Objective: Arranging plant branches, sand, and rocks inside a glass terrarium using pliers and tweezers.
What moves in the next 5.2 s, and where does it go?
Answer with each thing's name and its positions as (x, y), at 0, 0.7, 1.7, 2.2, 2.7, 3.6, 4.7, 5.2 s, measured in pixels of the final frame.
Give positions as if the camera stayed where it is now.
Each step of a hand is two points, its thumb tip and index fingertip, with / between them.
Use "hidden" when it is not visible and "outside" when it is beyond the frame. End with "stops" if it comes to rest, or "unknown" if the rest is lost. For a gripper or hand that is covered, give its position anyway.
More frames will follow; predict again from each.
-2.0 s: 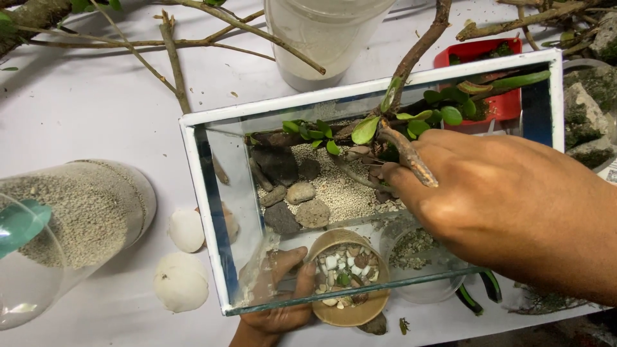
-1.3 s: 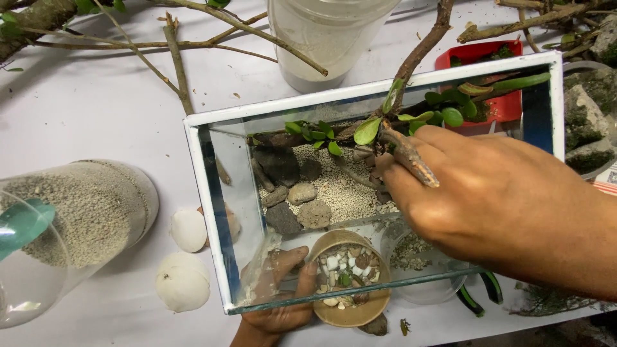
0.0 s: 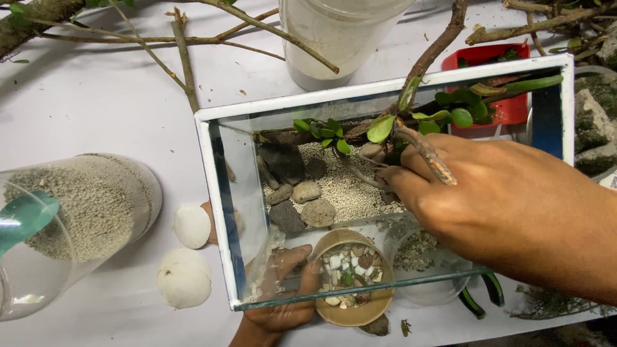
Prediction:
metal tweezers: hidden hidden hidden hidden (615, 140) (550, 122) hidden hidden
left hand: (314, 264)/(295, 257) (315, 263)/(295, 256) (315, 265)/(279, 255) (314, 271)/(286, 252) (305, 265)/(296, 253) (312, 266)/(302, 252) stops
right hand: (437, 191)/(418, 187) (449, 189)/(441, 194) (457, 188)/(426, 172) (463, 175)/(440, 159) outside (550, 124)/(561, 116) (513, 131)/(524, 138) (515, 133)/(525, 137)

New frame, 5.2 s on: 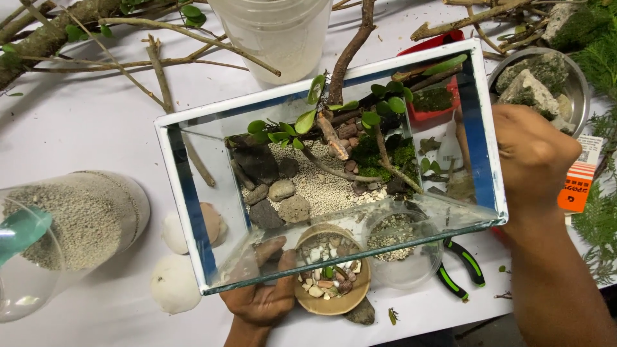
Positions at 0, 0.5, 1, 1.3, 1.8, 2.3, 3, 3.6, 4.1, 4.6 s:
metal tweezers: hidden hidden hidden hidden (487, 56) (469, 52) (469, 53) (469, 53) (499, 44) (526, 36)
right hand: (463, 116)/(473, 119) (464, 111)/(478, 122) (461, 101)/(473, 112) (472, 102)/(473, 113) (478, 63)/(476, 42) (505, 62)/(500, 49) (491, 61)/(489, 55) (463, 69)/(452, 62) (485, 61)/(481, 58) (534, 47)/(535, 23)

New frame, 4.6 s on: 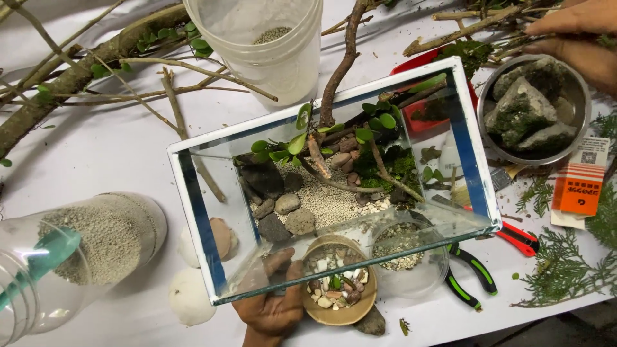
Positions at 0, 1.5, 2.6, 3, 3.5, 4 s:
metal tweezers: (521, 40) (459, 196) hidden hidden hidden hidden
clump of green moss: (469, 54) (386, 201) (330, 169) (331, 168) stops
left hand: (294, 263)/(287, 254) (292, 267)/(284, 254) (302, 267)/(287, 260) (296, 265)/(286, 256) (300, 265)/(286, 254) (303, 267)/(265, 249)
right hand: (530, 51)/(528, 28) (490, 220)/(462, 182) (343, 146)/(399, 176) (357, 147)/(396, 173) (370, 167)/(394, 182) (382, 172)/(382, 185)

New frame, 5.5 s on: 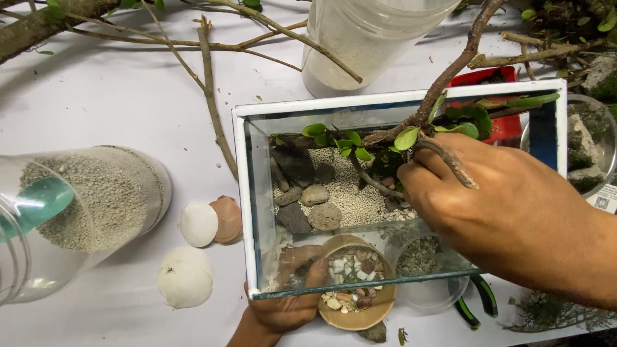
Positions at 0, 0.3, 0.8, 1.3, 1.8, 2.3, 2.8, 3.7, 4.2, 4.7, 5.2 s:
clump of green moss: (388, 164) (388, 165) hidden hidden hidden hidden hidden (394, 171) (405, 171) (390, 164) (390, 164)
right hand: (452, 179)/(440, 199) (459, 180)/(439, 190) (457, 177)/(391, 165) (460, 173)/(380, 155) (475, 183)/(386, 167) (458, 177)/(387, 159) (447, 187)/(401, 165) (435, 187)/(405, 161) (446, 193)/(435, 172) (469, 195)/(453, 169) (477, 209)/(439, 171)

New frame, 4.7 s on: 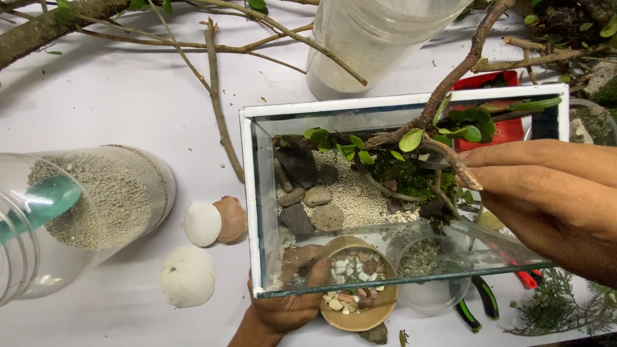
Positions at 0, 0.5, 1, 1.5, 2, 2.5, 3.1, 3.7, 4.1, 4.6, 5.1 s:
left hand: (322, 259)/(328, 244) (323, 260)/(331, 242) (322, 259)/(328, 245) (321, 266)/(321, 264) (397, 292)/(392, 310) (399, 269)/(390, 241) (392, 221)/(403, 206) (395, 221)/(405, 210) (398, 218)/(405, 210) (395, 214)/(405, 209) (389, 222)/(392, 225)
right hand: (472, 198)/(456, 172) (479, 212)/(441, 174) (440, 192)/(401, 180) (435, 189)/(398, 178) (444, 176)/(430, 176) (448, 187)/(435, 174) (457, 186)/(445, 182) (445, 195)/(456, 208) (442, 187)/(456, 201) (451, 188)/(445, 183) (452, 201)/(445, 194)

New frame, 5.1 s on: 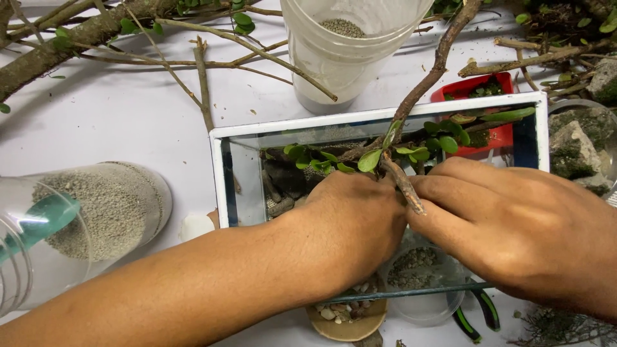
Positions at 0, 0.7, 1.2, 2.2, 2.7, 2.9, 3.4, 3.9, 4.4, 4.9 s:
metal tweezers: hidden hidden (407, 176) (409, 180) hidden hidden hidden (435, 189) (421, 188) hidden
left hand: (377, 231)/(382, 233) (380, 224)/(392, 224) (372, 230)/(373, 240) (382, 228)/(381, 238) (381, 230)/(375, 245) (384, 231)/(379, 242) (382, 227)/(380, 244) (341, 278)/(333, 279) (314, 257)/(310, 246) (315, 261)/(315, 237)
right hand: (425, 214)/(422, 205) (433, 210)/(418, 193) (434, 217)/(415, 199) (433, 227)/(452, 236) (434, 241)/(451, 240) (433, 240)/(451, 240) (441, 215)/(444, 228) (457, 208)/(468, 213) (467, 254)/(461, 240) (411, 201)/(435, 234)

